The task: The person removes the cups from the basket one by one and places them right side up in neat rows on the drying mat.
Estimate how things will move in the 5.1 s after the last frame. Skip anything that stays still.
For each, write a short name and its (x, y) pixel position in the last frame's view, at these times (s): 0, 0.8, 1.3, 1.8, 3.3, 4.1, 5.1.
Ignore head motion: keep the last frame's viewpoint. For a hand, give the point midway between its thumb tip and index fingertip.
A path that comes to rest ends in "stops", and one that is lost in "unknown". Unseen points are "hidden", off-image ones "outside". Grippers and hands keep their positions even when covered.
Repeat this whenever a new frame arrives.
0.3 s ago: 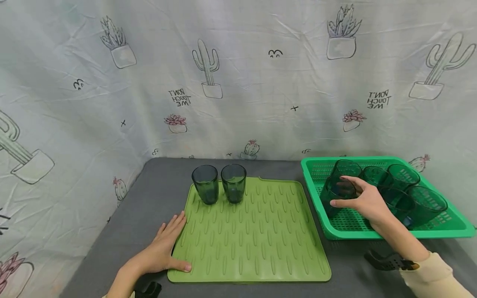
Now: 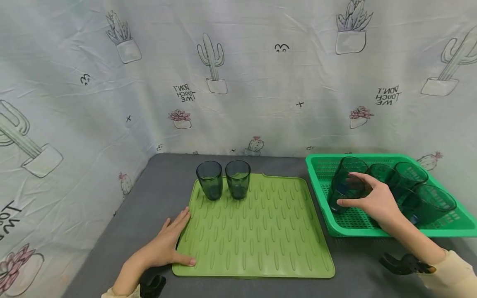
dark green glass cup: (347, 191) (350, 188) (345, 179) (338, 165) (274, 179) (266, 182) (263, 181)
right hand: (344, 186) (349, 182) (340, 175) (335, 161) (270, 172) (262, 176) (261, 174)

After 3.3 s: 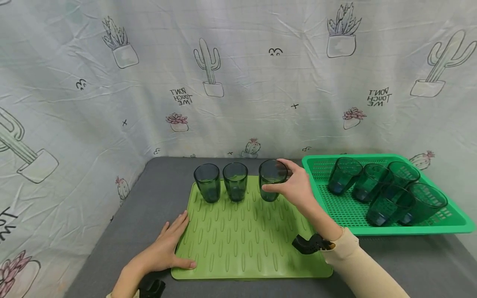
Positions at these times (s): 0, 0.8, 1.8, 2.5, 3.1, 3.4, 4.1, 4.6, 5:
dark green glass cup: (272, 180) (264, 183) stops
right hand: (268, 173) (260, 177) stops

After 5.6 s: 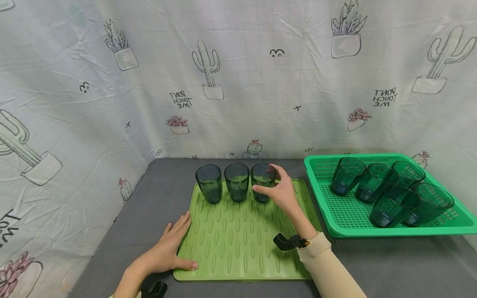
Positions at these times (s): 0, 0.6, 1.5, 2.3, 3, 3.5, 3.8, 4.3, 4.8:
dark green glass cup: (347, 175) (347, 175) (347, 175) (347, 175) (347, 180) (342, 178) (337, 179) (331, 181) (330, 181)
right hand: (260, 176) (267, 166) (362, 176) (356, 156) (355, 163) (351, 164) (344, 169) (333, 173) (331, 173)

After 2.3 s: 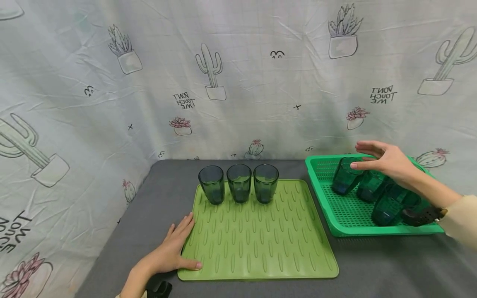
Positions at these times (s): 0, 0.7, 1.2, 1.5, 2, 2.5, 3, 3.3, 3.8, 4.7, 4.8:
dark green glass cup: (347, 175) (348, 178) (342, 176) (338, 177) (331, 179) (331, 180) (331, 179) (331, 179) (338, 167) (313, 164) (307, 169)
right hand: (356, 154) (355, 162) (351, 163) (344, 167) (333, 171) (332, 172) (332, 171) (330, 171) (338, 158) (315, 156) (307, 161)

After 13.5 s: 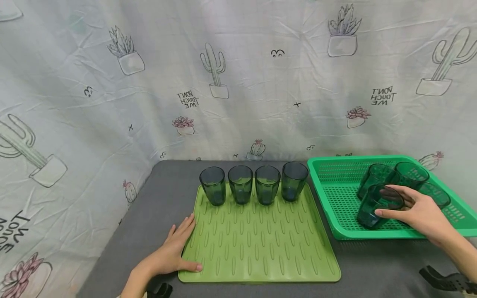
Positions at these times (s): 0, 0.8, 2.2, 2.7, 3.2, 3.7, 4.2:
dark green glass cup: (379, 207) (387, 198) (330, 188) (271, 199) (236, 205) (221, 213) (214, 217)
right hand: (383, 198) (393, 189) (336, 183) (271, 193) (232, 200) (215, 208) (207, 212)

